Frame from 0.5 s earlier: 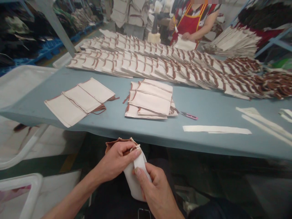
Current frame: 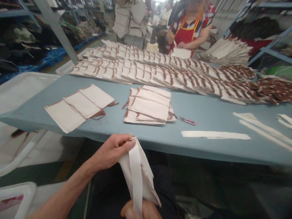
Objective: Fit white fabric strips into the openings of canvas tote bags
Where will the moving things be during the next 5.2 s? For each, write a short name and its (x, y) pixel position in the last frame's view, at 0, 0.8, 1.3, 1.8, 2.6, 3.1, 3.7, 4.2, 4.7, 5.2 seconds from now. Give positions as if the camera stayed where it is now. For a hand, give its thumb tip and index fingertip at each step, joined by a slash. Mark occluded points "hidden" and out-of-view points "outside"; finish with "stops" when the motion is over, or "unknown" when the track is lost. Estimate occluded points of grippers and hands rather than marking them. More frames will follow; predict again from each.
cream canvas tote bag with brown lining: (140, 173) (133, 179) (131, 178) (138, 177) (134, 181) (130, 177) (130, 184) (126, 185) (123, 178) (121, 171)
white fabric strip: (136, 179) (138, 188) (135, 188) (138, 194) (145, 197) (142, 191) (140, 200) (132, 196) (135, 180) (130, 169)
left hand: (137, 142)/(132, 154) (140, 161)/(135, 175) (136, 157)/(131, 165) unknown

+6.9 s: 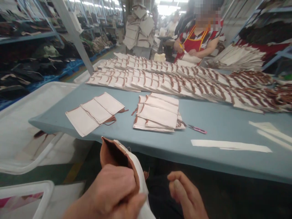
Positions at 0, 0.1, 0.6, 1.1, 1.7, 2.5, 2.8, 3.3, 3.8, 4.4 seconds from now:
cream canvas tote bag with brown lining: (128, 167) (130, 174) (137, 188) (140, 188) (152, 194) (146, 200) (146, 190) (141, 199) (137, 201) (137, 208)
white fabric strip: (142, 186) (144, 180) (124, 187) (98, 197) hidden hidden hidden hidden hidden hidden
left hand: (143, 187)/(123, 204) outside unknown
right hand: (175, 178)/(169, 182) (165, 165)/(162, 169) (144, 149)/(119, 172) (157, 180)/(161, 181) (157, 171)/(165, 176) (153, 171)/(157, 175) (156, 173)/(154, 176) (152, 172)/(152, 176) (149, 172)/(148, 176) (155, 173)/(152, 181)

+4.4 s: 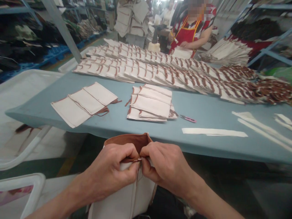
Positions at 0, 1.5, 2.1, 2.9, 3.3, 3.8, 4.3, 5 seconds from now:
cream canvas tote bag with brown lining: (129, 186) (133, 187) (134, 186) (131, 190) (128, 194) (126, 200) (132, 193) (137, 190)
left hand: (131, 161)/(129, 168) (128, 161)/(127, 170) (128, 156)/(126, 168) (125, 167)/(126, 171) (127, 174)/(123, 176) (120, 177)/(116, 180) (124, 173)/(121, 190) (129, 168)/(133, 179)
right hand: (147, 154)/(144, 162) (136, 166)/(137, 168) (138, 162)/(145, 168) (138, 170)/(143, 178) (135, 175)/(138, 183) (135, 179)/(137, 187) (139, 176)/(140, 183) (140, 173)/(145, 180)

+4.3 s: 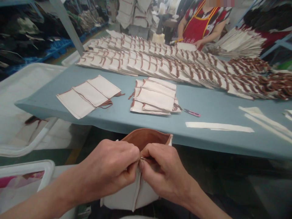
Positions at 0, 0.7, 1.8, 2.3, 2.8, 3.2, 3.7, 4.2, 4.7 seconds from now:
cream canvas tote bag with brown lining: (137, 176) (142, 174) (145, 166) (139, 168) (140, 166) (142, 167) (144, 156) (143, 159) (165, 163)
left hand: (129, 159)/(126, 173) (133, 154)/(138, 164) unknown
right hand: (143, 161)/(144, 168) (144, 160)/(149, 166) (153, 156)/(152, 161) (144, 163)/(147, 169) (147, 151)/(148, 158) (148, 147)/(155, 158) (166, 137)/(165, 147) (173, 141)/(167, 144) (165, 142)/(170, 148)

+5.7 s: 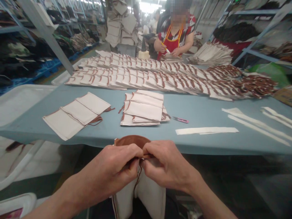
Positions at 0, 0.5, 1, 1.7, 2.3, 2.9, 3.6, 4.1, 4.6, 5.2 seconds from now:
cream canvas tote bag with brown lining: (141, 181) (145, 180) (139, 183) (141, 181) (141, 187) (148, 186) (127, 185) (149, 177) (139, 173) (140, 171)
left hand: (131, 159)/(136, 167) (133, 162)/(141, 166) (135, 162)/(129, 173) (132, 167)/(128, 177) (136, 160)/(119, 170) (141, 175)/(122, 189) (98, 163)/(94, 173) (141, 160)/(134, 165) (134, 156)/(127, 166) (134, 144)/(132, 158)
right hand: (148, 162)/(150, 165) (142, 162)/(147, 164) (145, 165)/(149, 172) (135, 173)/(150, 171) (139, 166)/(148, 167) (140, 163)/(146, 165) (144, 163)/(147, 166) (142, 155)/(148, 162) (136, 154)/(144, 159) (138, 146)/(147, 148)

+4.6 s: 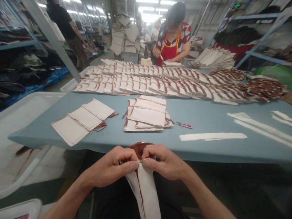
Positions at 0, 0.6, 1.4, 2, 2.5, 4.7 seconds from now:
cream canvas tote bag with brown lining: (144, 182) (146, 180) (144, 184) (151, 169) (165, 173) (174, 158)
white fabric strip: (213, 136) (213, 136) (213, 136) (213, 136) (213, 136) (270, 131)
left hand: (139, 164)/(131, 174) (139, 151)/(137, 166) (141, 154)/(140, 164) (154, 158)/(149, 166) (172, 155)/(165, 166) (188, 141)/(184, 134)
right hand: (141, 162)/(149, 167) (143, 153)/(151, 156) (146, 174)/(148, 183) (161, 172)/(159, 168) (181, 138)/(185, 136) (289, 109)/(281, 111)

